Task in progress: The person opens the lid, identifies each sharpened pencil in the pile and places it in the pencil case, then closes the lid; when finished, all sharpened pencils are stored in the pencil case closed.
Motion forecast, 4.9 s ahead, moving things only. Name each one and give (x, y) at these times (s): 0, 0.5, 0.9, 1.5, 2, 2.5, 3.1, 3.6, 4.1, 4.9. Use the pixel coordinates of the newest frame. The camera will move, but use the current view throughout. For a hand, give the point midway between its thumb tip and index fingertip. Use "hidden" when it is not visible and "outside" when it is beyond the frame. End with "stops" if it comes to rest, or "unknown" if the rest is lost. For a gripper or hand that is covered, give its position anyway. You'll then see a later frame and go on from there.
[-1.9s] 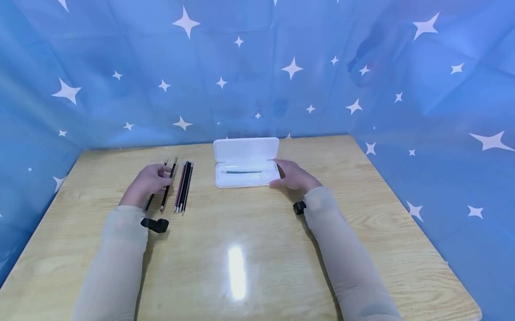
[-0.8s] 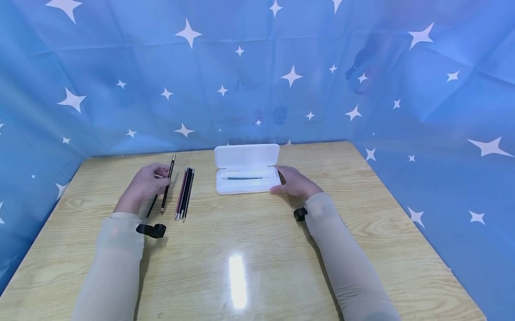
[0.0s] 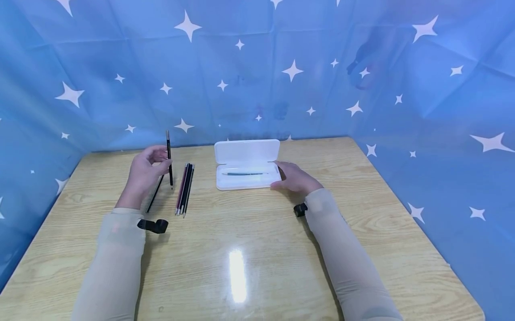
black pencil with eraser: (170, 160) (173, 156) (179, 155) (190, 154) (201, 154) (210, 152) (216, 150) (222, 148) (230, 153) (249, 160)
left hand: (174, 153) (179, 151) (185, 151) (197, 151) (208, 150) (217, 148) (223, 146) (229, 147) (237, 150) (253, 163)

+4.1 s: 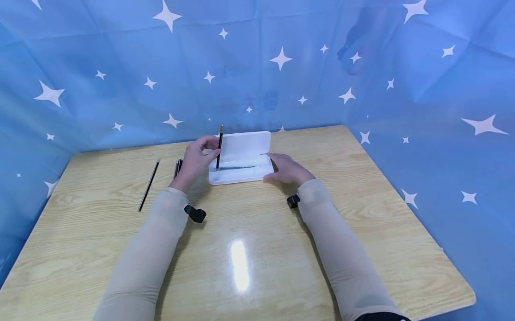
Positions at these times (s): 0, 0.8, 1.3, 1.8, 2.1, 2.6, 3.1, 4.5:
black pencil with eraser: (220, 148) (240, 154) (245, 162) (241, 166) stops
left hand: (227, 145) (243, 157) (247, 164) (242, 159) (230, 154) (206, 152) (185, 152) (178, 175)

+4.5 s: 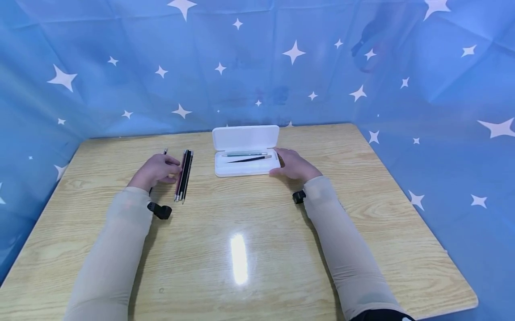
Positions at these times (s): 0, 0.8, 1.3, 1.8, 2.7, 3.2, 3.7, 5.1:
red pencil: (179, 176) (177, 176) (175, 176) (175, 176) (174, 175) (176, 170) (178, 164) (184, 151)
left hand: (186, 166) (185, 169) (184, 168) (184, 166) (183, 163) (185, 159) (185, 154) (190, 144)

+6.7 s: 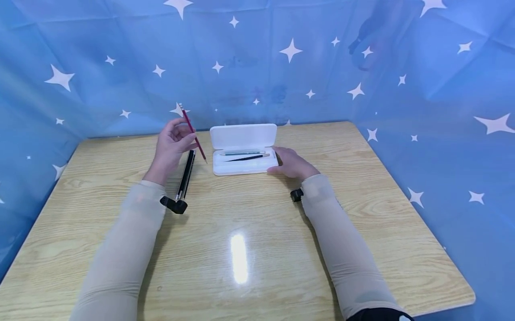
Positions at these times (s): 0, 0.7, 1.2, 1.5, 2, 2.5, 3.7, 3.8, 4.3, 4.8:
red pencil: (193, 133) (206, 132) (212, 136) (219, 138) (236, 144) (249, 151) (245, 156) stops
left hand: (198, 127) (212, 126) (218, 132) (226, 134) (245, 142) (254, 153) (219, 145) (214, 144) (193, 149) (188, 159)

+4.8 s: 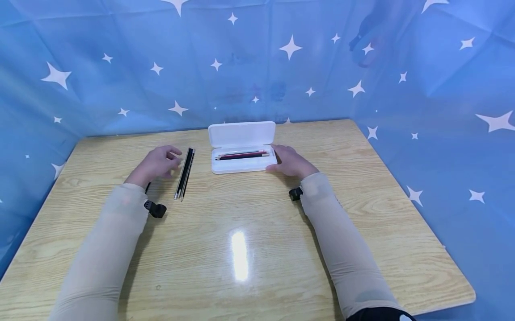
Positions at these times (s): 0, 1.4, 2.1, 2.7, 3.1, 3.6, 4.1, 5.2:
black pencil with white end: (183, 173) (167, 174) stops
dark unsharpened pencil: (186, 173) (186, 173) (184, 173) (174, 174) stops
left hand: (187, 157) (181, 160) (190, 164) (188, 157) (195, 155) (199, 165) (197, 166) (195, 159)

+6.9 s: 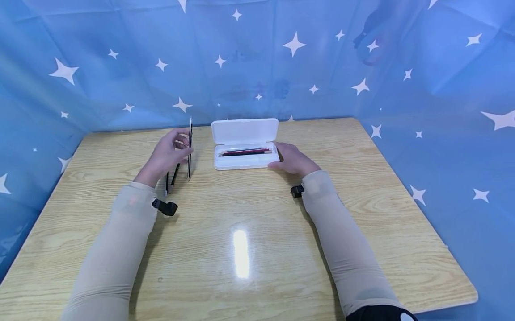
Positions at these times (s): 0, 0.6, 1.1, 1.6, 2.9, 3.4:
black sharpened pencil: (190, 149) (191, 141) (191, 139) (192, 137) (204, 128) (209, 130)
left hand: (197, 140) (198, 135) (198, 134) (198, 131) (211, 124) (216, 125)

